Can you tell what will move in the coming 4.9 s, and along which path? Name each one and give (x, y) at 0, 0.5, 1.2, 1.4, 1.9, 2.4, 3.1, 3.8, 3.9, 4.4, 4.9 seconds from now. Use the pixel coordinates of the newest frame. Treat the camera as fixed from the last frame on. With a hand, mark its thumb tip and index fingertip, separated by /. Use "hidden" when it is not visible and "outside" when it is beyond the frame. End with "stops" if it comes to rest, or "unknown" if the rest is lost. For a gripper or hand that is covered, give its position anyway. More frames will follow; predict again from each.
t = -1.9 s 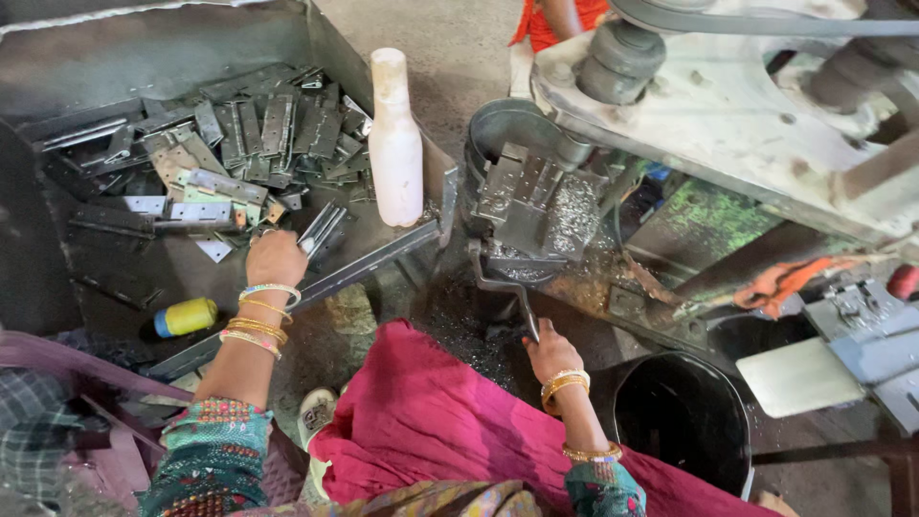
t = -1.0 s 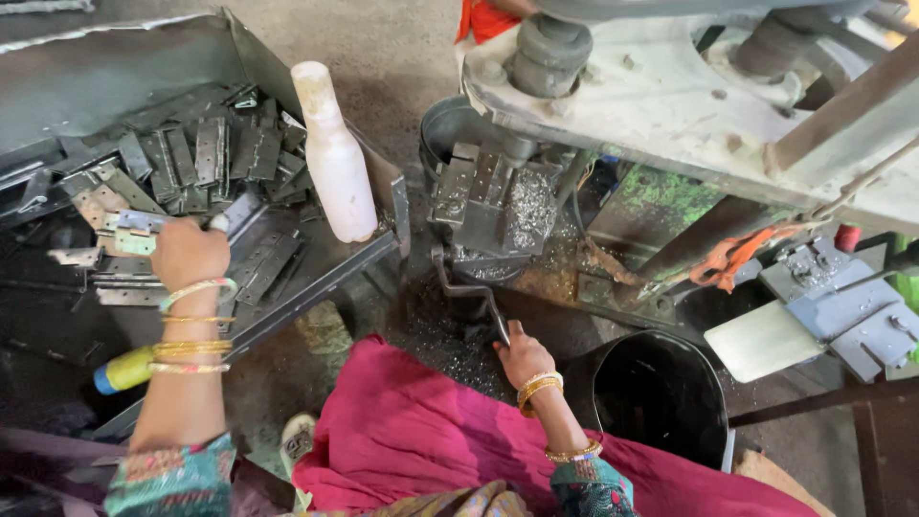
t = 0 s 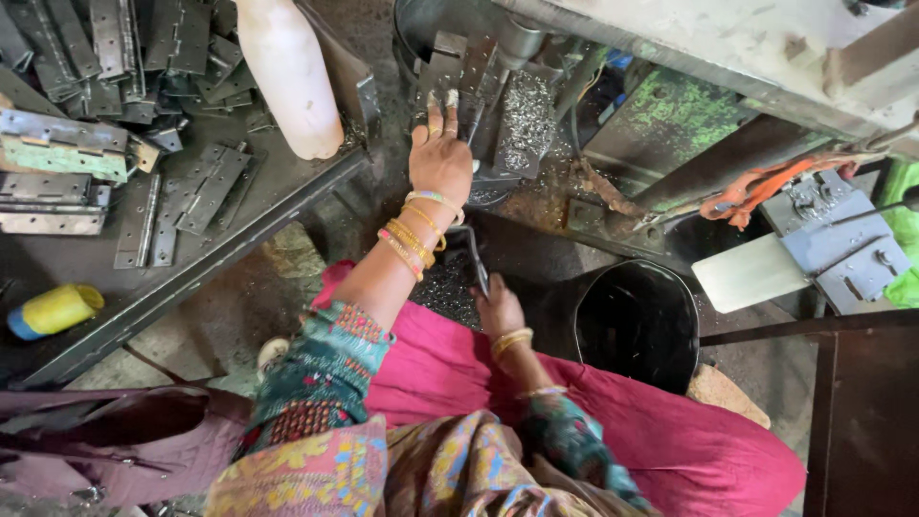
steel butt hinge: (472, 122) (474, 116) (480, 99) (485, 80) (484, 93) (488, 85) (484, 108) (469, 169) (490, 137) (468, 146) (469, 136)
left hand: (462, 161)/(453, 153) (459, 145)/(456, 123) (465, 137)/(459, 128) (469, 124)/(464, 116) (470, 128)/(465, 121) (470, 113)/(464, 107) (474, 163)/(460, 151) (465, 194)/(465, 172) (485, 162)/(485, 135) (461, 179)/(452, 171) (461, 169)/(454, 164)
right hand: (473, 287)/(489, 283) (477, 275)/(494, 267) (474, 278)/(493, 276) (476, 271)/(489, 273) (477, 280)/(495, 276) (481, 277)/(493, 275) (483, 276)/(504, 261) (482, 279)/(498, 264) (482, 280)/(499, 264) (481, 275)/(496, 267) (477, 274)/(491, 262)

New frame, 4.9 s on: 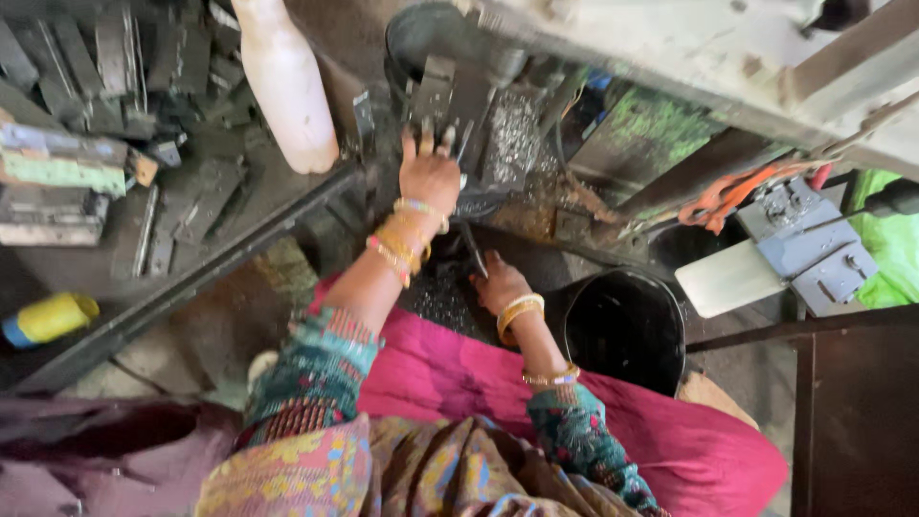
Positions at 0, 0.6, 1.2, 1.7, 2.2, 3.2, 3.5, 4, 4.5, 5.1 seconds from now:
steel butt hinge: (461, 144) (462, 126) (464, 114) (462, 99) (471, 97) hidden hidden hidden hidden hidden
steel butt hinge: (210, 200) (210, 200) (210, 200) (210, 200) (210, 200) (209, 186) (423, 155) (456, 152) (458, 116) (460, 85)
left hand: (454, 176)/(447, 171) (455, 167)/(444, 155) (454, 152)/(451, 138) (452, 141)/(446, 133) (459, 127)/(450, 120) (211, 188)/(206, 191) (417, 158)/(418, 142) (455, 190)/(440, 180) (448, 174)/(440, 169) (449, 154)/(442, 136)

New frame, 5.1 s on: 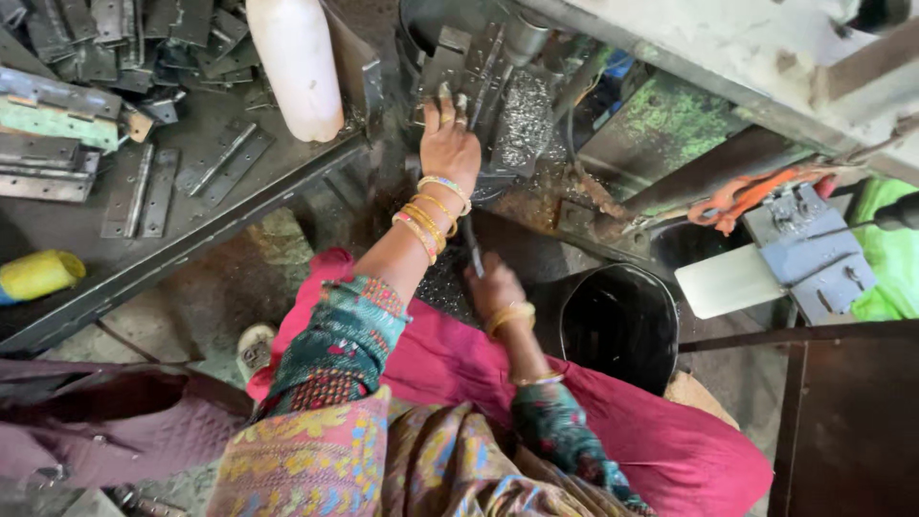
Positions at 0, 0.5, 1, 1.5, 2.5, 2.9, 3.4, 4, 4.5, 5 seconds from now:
bent metal lever handle: (470, 236) (464, 241) (467, 243) (475, 230) (466, 245) (470, 247) (463, 250) (472, 257) (472, 227) (481, 222)
steel butt hinge: (485, 69) (486, 89) (496, 73) (476, 161) (476, 123) (476, 108) (480, 103) (478, 92) hidden hidden
steel butt hinge: (224, 159) (224, 159) (224, 159) (224, 159) (224, 159) (224, 159) (224, 159) (224, 159) (224, 170) (263, 169)
left hand: (462, 141)/(455, 123) (475, 125)/(472, 117) (475, 113)/(472, 106) (462, 189)/(458, 169) (468, 153)/(462, 142) (464, 140)/(458, 129) (468, 135)/(458, 126) (474, 124)/(467, 117) (264, 177)/(216, 146) (279, 181)/(259, 149)
right hand: (468, 272)/(483, 269) (472, 282)/(486, 283) (464, 288)/(477, 281) (474, 269)/(494, 259) (468, 292)/(482, 291) (468, 278)/(481, 276) (467, 289)/(478, 285) (471, 298)/(486, 288) (479, 275)/(499, 272) (483, 271)/(501, 265)

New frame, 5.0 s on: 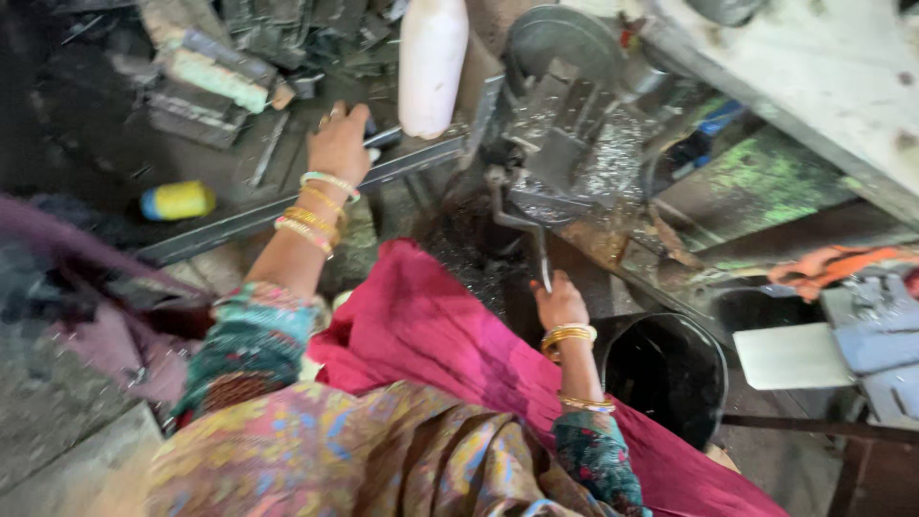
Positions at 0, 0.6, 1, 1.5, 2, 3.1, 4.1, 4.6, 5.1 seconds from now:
bent metal lever handle: (538, 236) (526, 260) (526, 252) (520, 247) (521, 248) (532, 246) (533, 245) (517, 252) (516, 253)
steel butt hinge: (376, 139) (566, 126) (581, 117) (571, 133) (564, 123) (564, 164) (577, 137) (564, 143) (562, 139)
left hand: (369, 157)/(360, 124) (542, 194)/(531, 177) (541, 174)/(533, 165) (535, 172)/(529, 169) (538, 154)/(540, 136) (535, 208)/(528, 181) (554, 160)/(542, 153) (540, 177)/(530, 171) (528, 164)/(523, 156)
right hand: (530, 283)/(548, 281) (521, 281)/(544, 271) (516, 290)/(528, 290) (514, 287)/(531, 288) (514, 283)/(531, 283) (520, 277)/(539, 274) (520, 282)/(541, 278) (511, 293)/(525, 294) (504, 290)/(518, 289)

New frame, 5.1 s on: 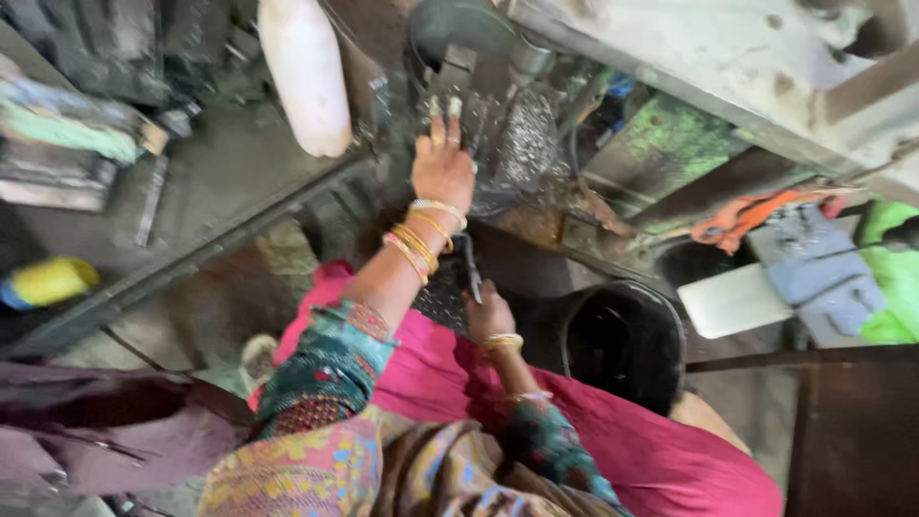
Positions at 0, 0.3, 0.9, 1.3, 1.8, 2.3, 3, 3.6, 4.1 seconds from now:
bent metal lever handle: (467, 247) (469, 250) (479, 265) (476, 232) (479, 227) (476, 230) (474, 234) (473, 247) (469, 244)
steel butt hinge: (480, 126) (484, 109) (500, 100) hidden hidden hidden hidden hidden hidden
steel butt hinge: (149, 203) (149, 203) (149, 203) (149, 203) (254, 175) (245, 169) (401, 175) (488, 106) (484, 103)
left hand: (456, 157)/(450, 149) (467, 141)/(461, 132) (486, 121)/(479, 113) (223, 190)/(195, 180) (260, 191)/(241, 164) (263, 192)/(225, 141) (386, 170)/(391, 150) (474, 149)/(467, 146) (469, 146)/(460, 135)
right hand: (461, 287)/(476, 282) (466, 282)/(482, 279) (469, 300)/(483, 291) (485, 278)/(501, 277) (485, 275)/(502, 276) (482, 278)/(501, 273) (479, 282)/(497, 275) (472, 279)/(488, 270) (470, 282)/(486, 274)

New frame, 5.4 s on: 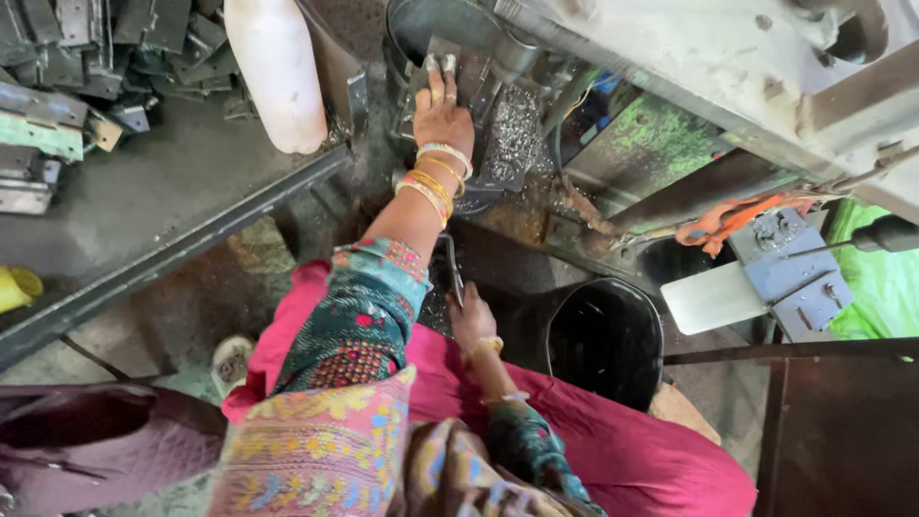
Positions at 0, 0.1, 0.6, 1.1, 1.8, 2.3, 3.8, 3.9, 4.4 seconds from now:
bent metal lever handle: (449, 251) (460, 260) (458, 237) (459, 244) (459, 242) (447, 240) (463, 260) (481, 260) (471, 239)
steel butt hinge: (475, 86) (486, 101) (447, 180) (459, 156) (463, 141) (460, 123) (466, 100) hidden hidden
left hand: (461, 117)/(454, 113) (464, 120)/(452, 107) (450, 193)/(448, 173) (460, 191)/(442, 172) (446, 166)/(437, 160) (444, 169)/(436, 163) (470, 135)/(466, 135) (446, 165)/(439, 147) (115, 126)/(90, 104)
right hand: (452, 294)/(464, 290) (449, 301)/(462, 297) (455, 283)/(474, 270) (457, 282)/(476, 268) (452, 278)/(466, 271) (450, 285)/(463, 278) (469, 318)/(474, 303) (476, 298)/(491, 300) (477, 284)/(493, 279)

